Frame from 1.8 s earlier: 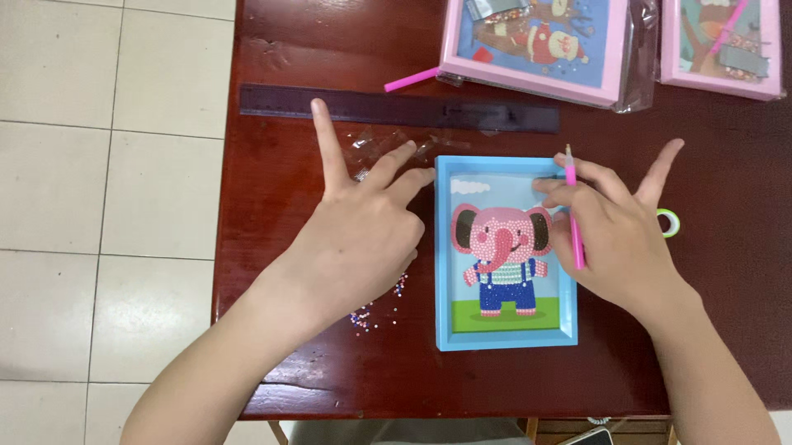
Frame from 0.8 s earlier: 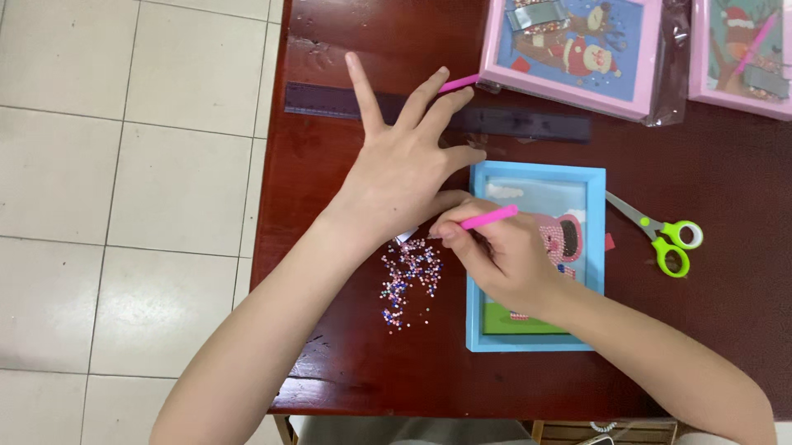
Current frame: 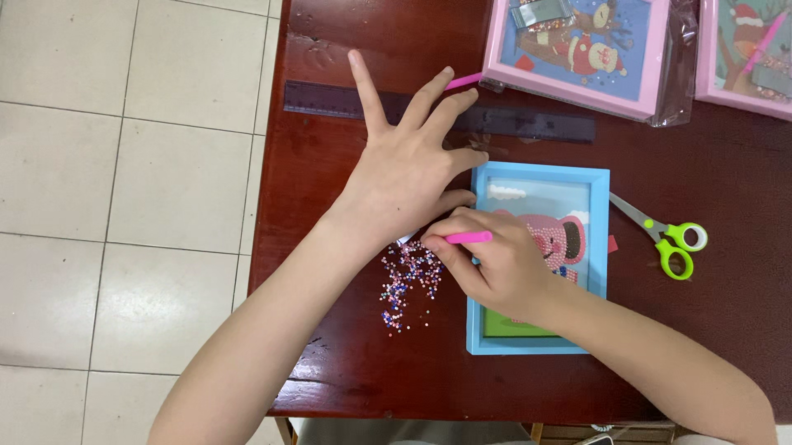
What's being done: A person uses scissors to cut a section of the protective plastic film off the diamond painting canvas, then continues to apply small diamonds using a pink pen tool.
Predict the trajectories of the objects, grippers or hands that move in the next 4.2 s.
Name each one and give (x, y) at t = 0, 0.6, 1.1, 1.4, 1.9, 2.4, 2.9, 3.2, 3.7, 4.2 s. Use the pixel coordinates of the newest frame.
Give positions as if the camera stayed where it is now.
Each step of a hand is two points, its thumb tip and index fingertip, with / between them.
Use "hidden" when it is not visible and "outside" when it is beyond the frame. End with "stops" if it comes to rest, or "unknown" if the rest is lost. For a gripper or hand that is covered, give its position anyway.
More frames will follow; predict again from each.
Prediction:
pink diamond painting pen: (458, 239) (605, 222) (618, 226) (609, 225) (600, 227) (622, 235) (604, 247) (595, 251) (624, 267) (473, 261)
left hand: (471, 193)/(482, 161) (483, 214)/(492, 158) (510, 215)/(494, 157) (507, 214)/(497, 154) (509, 215)/(496, 155) (505, 217)/(497, 155) (505, 217)/(494, 157) (508, 217)/(494, 158) (511, 218)/(491, 160) (485, 212)/(486, 159)
right hand: (434, 239)/(428, 240) (562, 226)/(539, 232) (587, 222)/(564, 225) (581, 222)/(560, 225) (574, 224)/(558, 230) (588, 225)/(567, 222) (578, 230)/(560, 224) (573, 231)/(553, 229) (583, 252)/(570, 225) (436, 266)/(424, 267)

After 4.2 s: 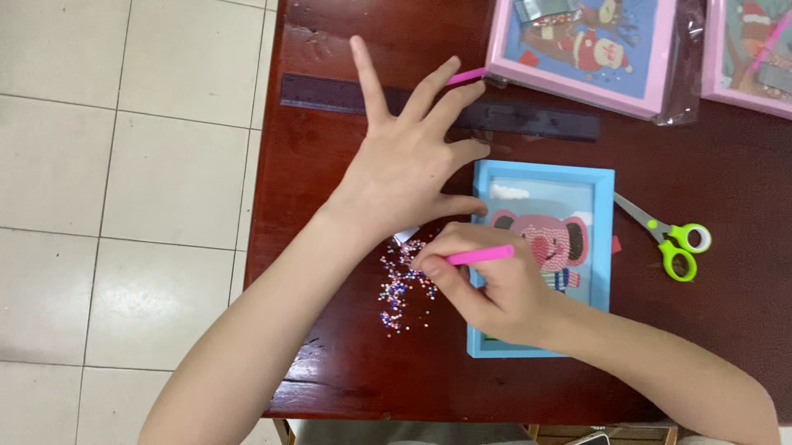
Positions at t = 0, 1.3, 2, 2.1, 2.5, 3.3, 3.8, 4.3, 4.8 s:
pink diamond painting pen: (467, 257) (504, 254) (614, 217) (612, 217) (607, 219) (624, 220) (643, 220) stops
left hand: (480, 207)/(481, 153) (487, 208)/(489, 140) (491, 201)/(494, 152) (491, 201)/(492, 151) (491, 202)/(493, 153) (491, 203)/(491, 154) (548, 246)/(543, 219) (538, 284)/(528, 227) (528, 307)/(543, 229)
right hand: (428, 262)/(417, 263) (469, 259)/(450, 267) (581, 211)/(559, 224) (579, 213)/(558, 223) (575, 214)/(556, 224) (585, 213)/(558, 224) (616, 211)/(577, 211) stops

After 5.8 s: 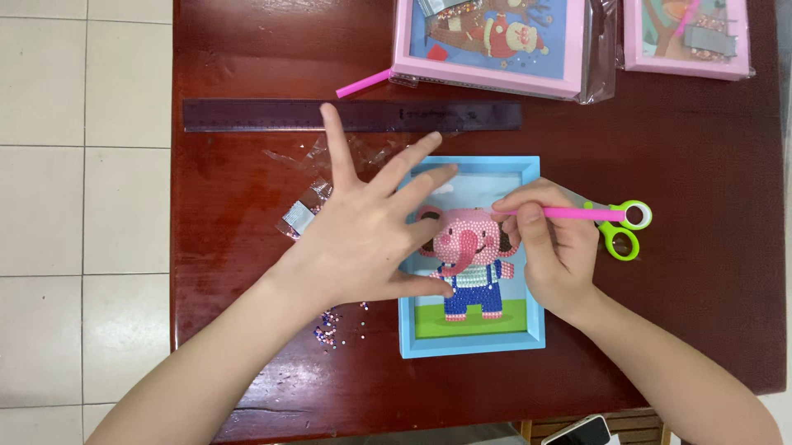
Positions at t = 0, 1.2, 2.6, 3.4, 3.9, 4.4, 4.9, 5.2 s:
pink diamond painting pen: (559, 213) (556, 218) (548, 225) (543, 226) (511, 246) (515, 243) (442, 263) (380, 252)
left hand: (463, 293)/(419, 231) (447, 279)/(416, 217) (433, 242)/(417, 210) (435, 205)/(422, 185) (436, 204)/(422, 186) (429, 205)/(418, 185) (410, 190)/(407, 156) (412, 189)/(405, 161)
right hand: (527, 206)/(499, 210) (522, 212)/(497, 215) (515, 222)/(491, 218) (508, 223)/(485, 216) (482, 233)/(459, 226) (487, 227)/(465, 213) (399, 263)/(385, 256) (343, 257)/(339, 257)

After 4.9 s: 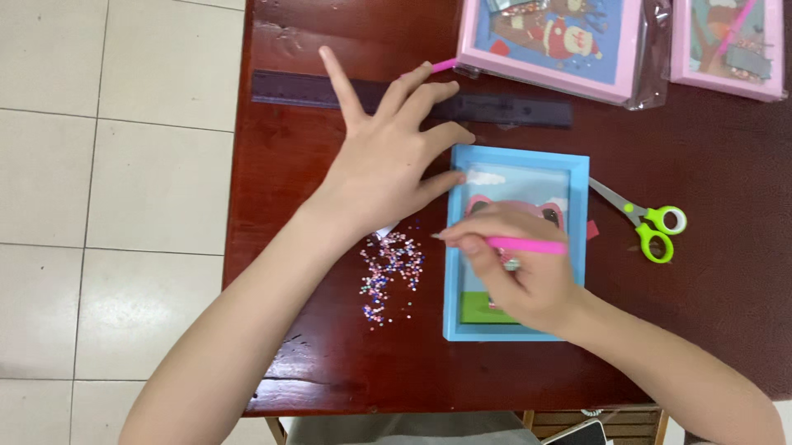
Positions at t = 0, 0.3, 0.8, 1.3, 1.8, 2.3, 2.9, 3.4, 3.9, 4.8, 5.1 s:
pink diamond painting pen: (505, 244) (440, 231) (430, 233) (456, 225) (593, 199) (580, 202) (572, 206) (599, 207) (598, 205) (578, 225) (574, 256)
left hand: (463, 176)/(466, 141) (465, 175)/(461, 147) (465, 173)/(464, 146) (464, 180)/(464, 146) (465, 173)/(468, 146) (472, 169)/(474, 145) (470, 171)/(472, 144) (500, 219)/(494, 194) (504, 236)/(508, 209) (492, 201)/(491, 161) (488, 192)/(488, 135)
right hand: (463, 241)/(444, 235) (405, 233)/(395, 234) (397, 234)/(391, 235) (415, 232)/(405, 241) (556, 197)/(528, 214) (547, 200)/(526, 209) (536, 203)/(520, 206) (569, 196)/(534, 199) (571, 197)/(537, 196) (547, 215)/(530, 190) (537, 228)/(524, 214)

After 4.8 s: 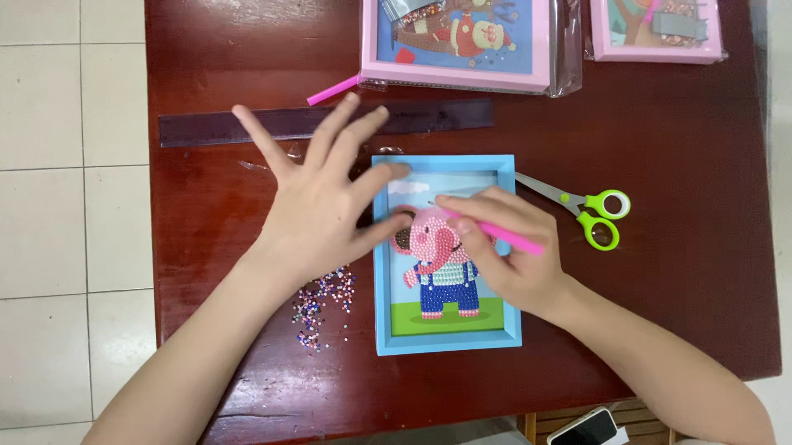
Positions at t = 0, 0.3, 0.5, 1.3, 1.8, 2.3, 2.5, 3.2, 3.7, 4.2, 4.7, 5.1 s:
pink diamond painting pen: (491, 230) (483, 265) (466, 246) (486, 224) (471, 268) (463, 268) (454, 275) (461, 271) (460, 270) (471, 261) (516, 171) (501, 156)
left hand: (413, 213)/(401, 174) (409, 204)/(396, 148) (411, 207)/(392, 156) (398, 188)/(396, 156) (398, 187)/(394, 152) (396, 186)/(394, 153) (395, 188)/(394, 153) (396, 186)/(393, 153) (402, 197)/(394, 155) (417, 211)/(392, 156) (412, 202)/(393, 221) (406, 202)/(389, 224)
right hand: (459, 223)/(441, 199) (449, 238)/(432, 226) (451, 236)/(420, 229) (453, 234)/(472, 214) (462, 255)/(437, 248) (454, 255)/(434, 247) (439, 271)/(433, 256) (451, 258)/(437, 253) (449, 257)/(436, 250) (467, 251)/(442, 240) (548, 194)/(509, 143) (581, 210)/(579, 174)

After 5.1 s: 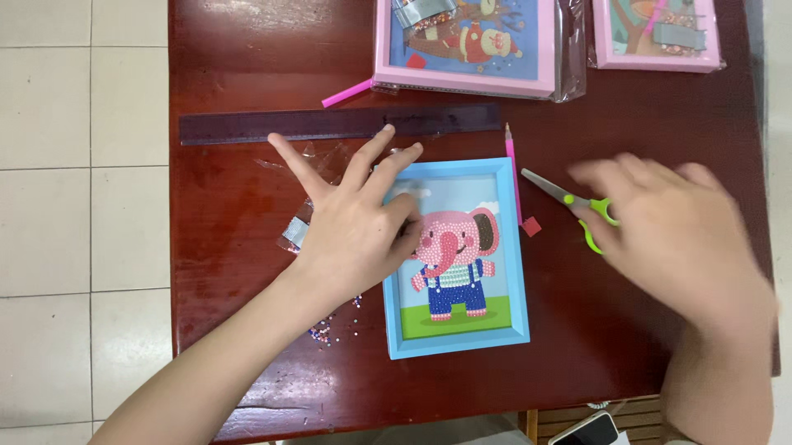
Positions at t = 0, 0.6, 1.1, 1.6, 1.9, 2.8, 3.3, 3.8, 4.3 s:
green-handled scissors: (580, 205) (589, 198) (560, 213) (503, 218) (499, 214) (495, 217) stops
right hand: (586, 217)/(584, 181) (618, 224)/(622, 203) (575, 259)/(602, 203) (550, 233)/(556, 209) (550, 226)/(566, 206) (533, 240)/(560, 207) (555, 215)/(574, 211) (537, 231)/(561, 206) (550, 218)/(572, 212)

